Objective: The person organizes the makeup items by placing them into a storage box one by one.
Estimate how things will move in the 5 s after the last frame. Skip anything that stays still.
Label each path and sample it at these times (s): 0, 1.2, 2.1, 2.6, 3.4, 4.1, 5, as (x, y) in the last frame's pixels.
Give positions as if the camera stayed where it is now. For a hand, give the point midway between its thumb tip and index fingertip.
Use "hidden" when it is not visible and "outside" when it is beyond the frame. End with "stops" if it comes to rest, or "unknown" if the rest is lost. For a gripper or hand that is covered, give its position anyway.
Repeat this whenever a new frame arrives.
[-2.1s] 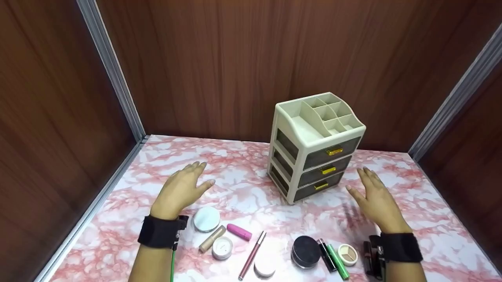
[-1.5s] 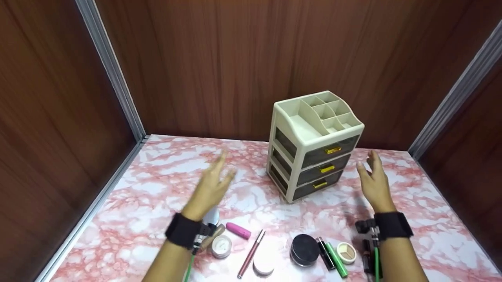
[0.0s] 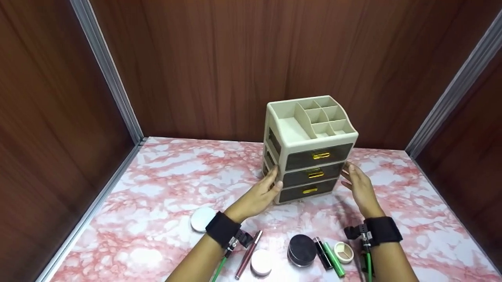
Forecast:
cream makeup storage box: (308, 148) (279, 154) stops
translucent drawer with gold handle: (315, 154) (279, 163) (279, 162) (280, 163) (281, 175) (278, 183) (278, 186)
translucent drawer with gold handle: (311, 173) (275, 182) (271, 183) stops
left hand: (283, 171) (244, 164) (245, 167) stops
right hand: (352, 160) (320, 177) (284, 162) (284, 166) (289, 191) (285, 205) (294, 247)

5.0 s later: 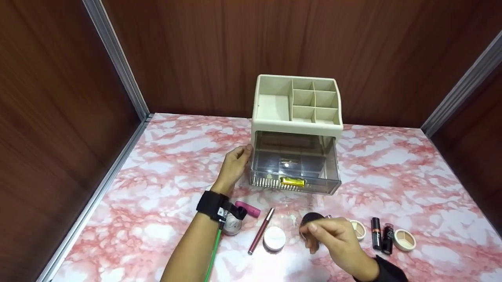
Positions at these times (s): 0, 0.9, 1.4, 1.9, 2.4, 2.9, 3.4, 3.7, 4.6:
round black-lidded jar: (312, 225) (312, 225) (312, 228) (313, 232) (314, 241) (305, 208) (289, 155) (283, 155) (272, 161)
right hand: (310, 227) (318, 218) (308, 226) (308, 232) (307, 240) (297, 211) (279, 155) (272, 150) (269, 161)

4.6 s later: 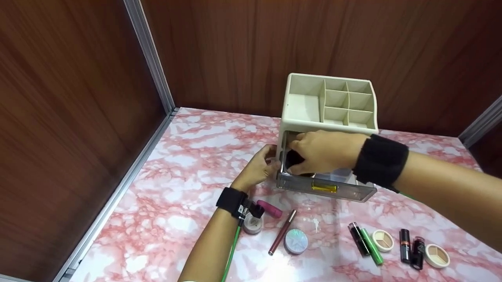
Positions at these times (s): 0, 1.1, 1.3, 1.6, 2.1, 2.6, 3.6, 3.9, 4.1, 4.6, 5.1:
left hand: (286, 153) (286, 154) (286, 154) (286, 153) (285, 154) (287, 154) (264, 139) (252, 146) (251, 160) (250, 179) (249, 190)
right hand: (298, 162) (298, 164) (296, 164) (303, 154) (368, 123) (406, 128) (367, 157) (361, 156) (360, 157) (360, 159) (358, 161)

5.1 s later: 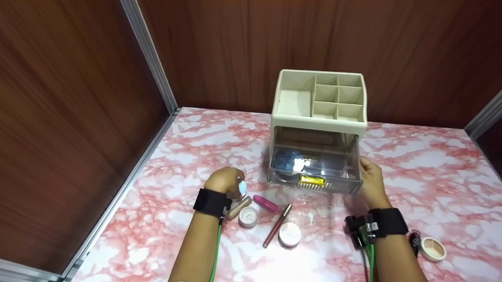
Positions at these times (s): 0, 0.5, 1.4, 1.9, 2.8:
round silver-white compact: (237, 188) (238, 186) (249, 146) (277, 134) (343, 145)
left hand: (245, 185) (245, 186) (257, 142) (288, 129) (346, 146)

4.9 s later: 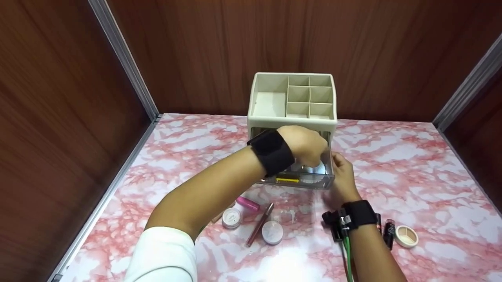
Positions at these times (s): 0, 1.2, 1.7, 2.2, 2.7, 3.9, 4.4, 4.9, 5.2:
translucent drawer with gold handle: (289, 165) (289, 165) (289, 165) (289, 165) (290, 161) (292, 148) (292, 144) stops
round silver-white compact: (311, 168) (299, 161) stops
left hand: (323, 162) (264, 128) (246, 146) (247, 177) (247, 181) (254, 161) (257, 144) (255, 136) (255, 137)
right hand: (326, 153) (357, 134) (364, 140) (337, 182) (332, 187) (332, 161) (332, 147) stops

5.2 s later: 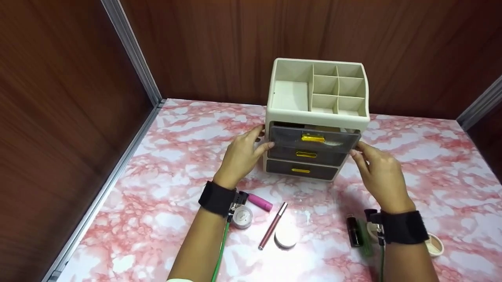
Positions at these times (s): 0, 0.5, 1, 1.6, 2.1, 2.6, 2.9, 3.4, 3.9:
right hand: (357, 145) (355, 146) (356, 146) (352, 153) (323, 156) (314, 155) (314, 154) (314, 156) (314, 164)

